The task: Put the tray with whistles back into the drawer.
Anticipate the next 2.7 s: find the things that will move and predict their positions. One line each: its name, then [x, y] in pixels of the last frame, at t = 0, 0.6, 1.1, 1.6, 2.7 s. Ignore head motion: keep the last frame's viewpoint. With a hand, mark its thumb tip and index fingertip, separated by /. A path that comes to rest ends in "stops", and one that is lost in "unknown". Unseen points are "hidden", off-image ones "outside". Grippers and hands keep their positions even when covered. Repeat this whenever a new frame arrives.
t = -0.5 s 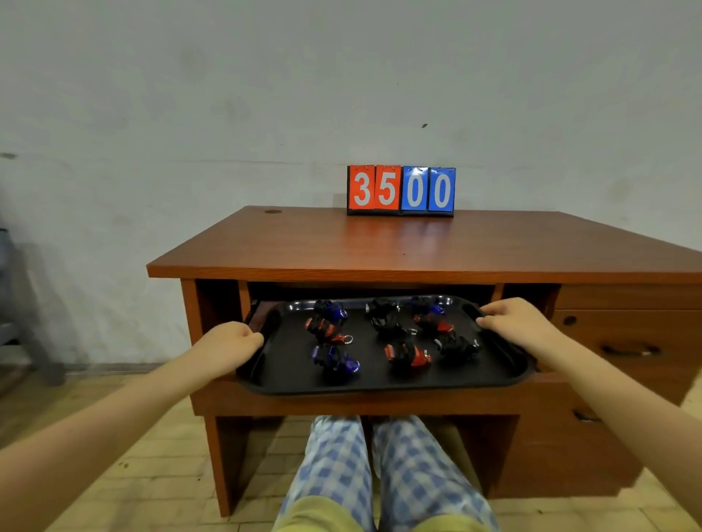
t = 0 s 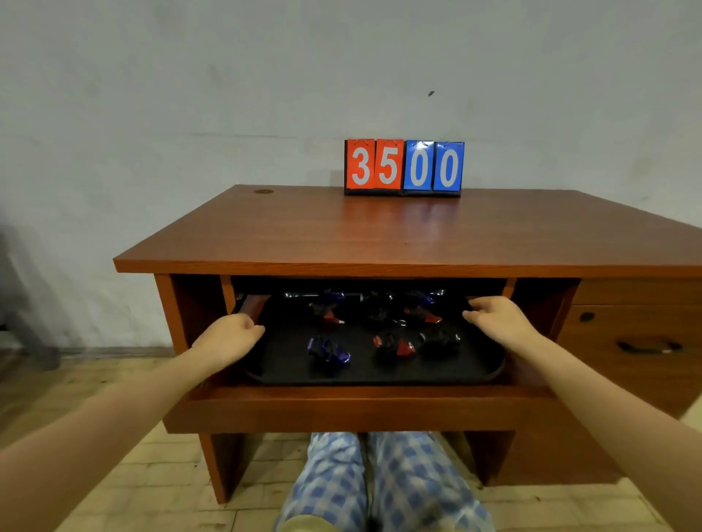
black tray with whistles: [373, 338] [367, 341] [369, 343] [369, 343] [363, 297]
wooden drawer: [371, 397] [371, 397] [369, 395] [368, 387] [366, 323]
left hand: [262, 324]/[253, 344] [263, 324]/[259, 314] [297, 376]/[291, 371] [329, 340]/[322, 322] [284, 312]/[285, 329]
right hand: [464, 311]/[469, 301] [466, 331]/[468, 311] [434, 390]/[434, 371] [432, 396]/[432, 372] [420, 311]/[421, 337]

